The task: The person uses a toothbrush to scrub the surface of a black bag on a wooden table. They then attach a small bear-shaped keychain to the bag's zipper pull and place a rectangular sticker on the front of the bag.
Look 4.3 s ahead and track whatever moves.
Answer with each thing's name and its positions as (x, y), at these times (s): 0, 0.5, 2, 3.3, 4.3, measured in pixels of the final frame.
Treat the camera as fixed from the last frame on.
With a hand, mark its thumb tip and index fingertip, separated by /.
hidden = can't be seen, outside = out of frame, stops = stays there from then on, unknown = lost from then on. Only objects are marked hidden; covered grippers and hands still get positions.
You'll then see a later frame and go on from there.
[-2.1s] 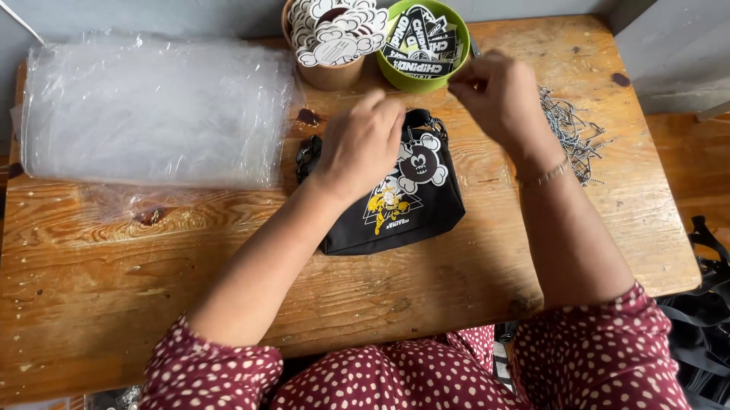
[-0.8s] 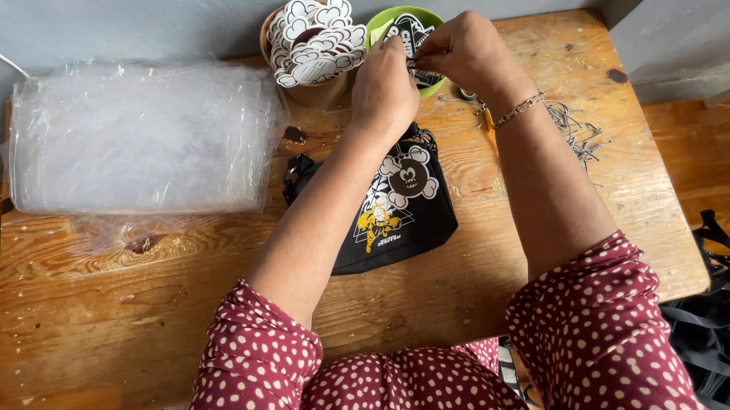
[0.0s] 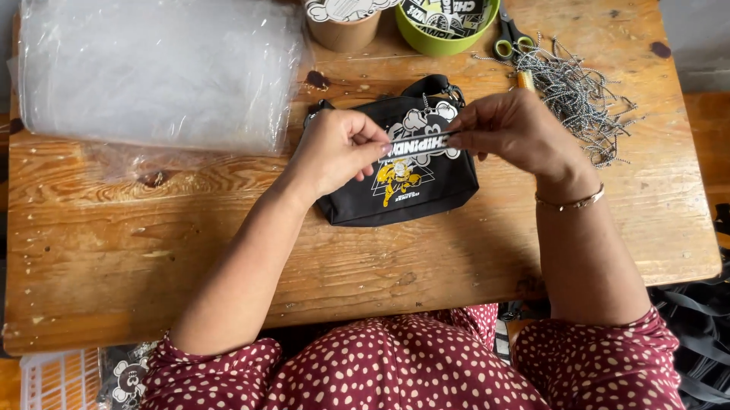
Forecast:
rectangular black-and-white logo sticker: (417, 146) (390, 191) (388, 190) (377, 203) (379, 204)
left hand: (382, 151)/(390, 140) (394, 175)/(398, 171) (358, 184)/(362, 187) (351, 206)/(349, 196) (351, 175)/(348, 174)
right hand: (452, 148)/(447, 134) (416, 162)/(405, 155) (415, 189)/(409, 184) (408, 197)/(405, 187) (418, 173)/(418, 168)

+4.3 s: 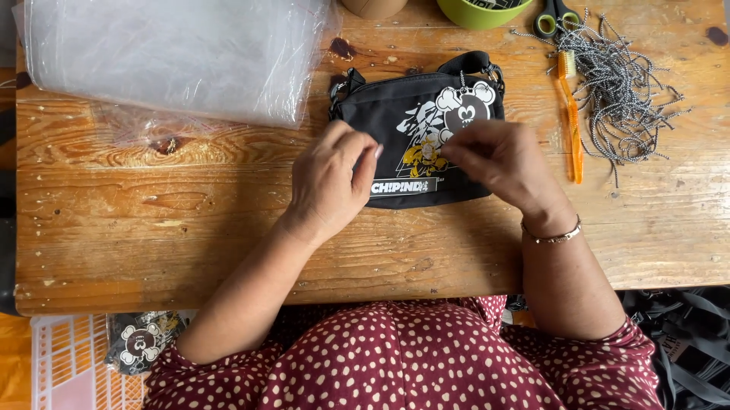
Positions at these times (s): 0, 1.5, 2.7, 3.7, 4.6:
bear-shaped keychain tag: (467, 110) (467, 110) (467, 132) (481, 136) (481, 136)
left hand: (375, 154)/(372, 153) (411, 154)/(406, 105) (418, 158)/(415, 106) (416, 157)/(415, 105) (419, 152)/(406, 93)
right hand: (447, 157)/(446, 152) (428, 138)/(425, 94) (443, 156)/(461, 111) (432, 175)/(432, 181) (428, 123)/(442, 76)

